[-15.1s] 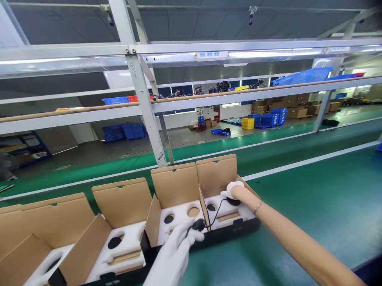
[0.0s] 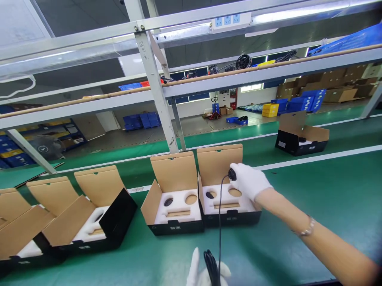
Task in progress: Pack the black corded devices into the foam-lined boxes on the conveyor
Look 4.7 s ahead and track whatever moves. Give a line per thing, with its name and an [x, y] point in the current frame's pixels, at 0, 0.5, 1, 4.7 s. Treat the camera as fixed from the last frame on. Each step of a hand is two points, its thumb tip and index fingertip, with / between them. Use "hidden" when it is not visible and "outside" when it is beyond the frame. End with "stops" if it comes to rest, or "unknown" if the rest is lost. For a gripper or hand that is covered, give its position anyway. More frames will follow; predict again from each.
black corded device: [233, 174] [220, 193] [227, 178] hidden
right hand: [235, 180]/[233, 171] [219, 194]/[213, 185] [220, 172]/[216, 176] unknown

